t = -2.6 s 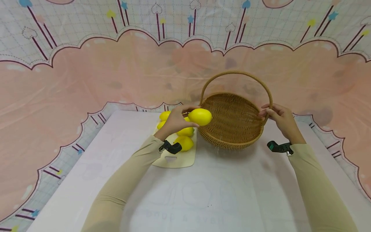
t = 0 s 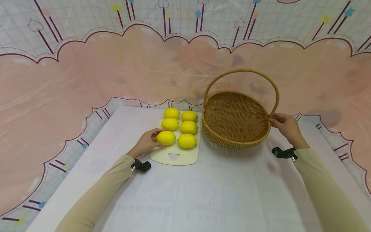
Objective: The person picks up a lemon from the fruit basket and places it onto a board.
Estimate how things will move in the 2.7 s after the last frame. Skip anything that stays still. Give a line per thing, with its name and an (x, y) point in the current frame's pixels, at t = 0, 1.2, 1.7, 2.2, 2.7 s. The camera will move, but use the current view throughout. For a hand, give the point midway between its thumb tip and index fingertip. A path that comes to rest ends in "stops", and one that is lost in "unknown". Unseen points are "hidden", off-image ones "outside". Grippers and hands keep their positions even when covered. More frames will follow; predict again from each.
left hand: (162, 137) (163, 137) (163, 137) (161, 131) (159, 121)
right hand: (265, 116) (265, 115) (265, 115) (268, 111) (278, 102)

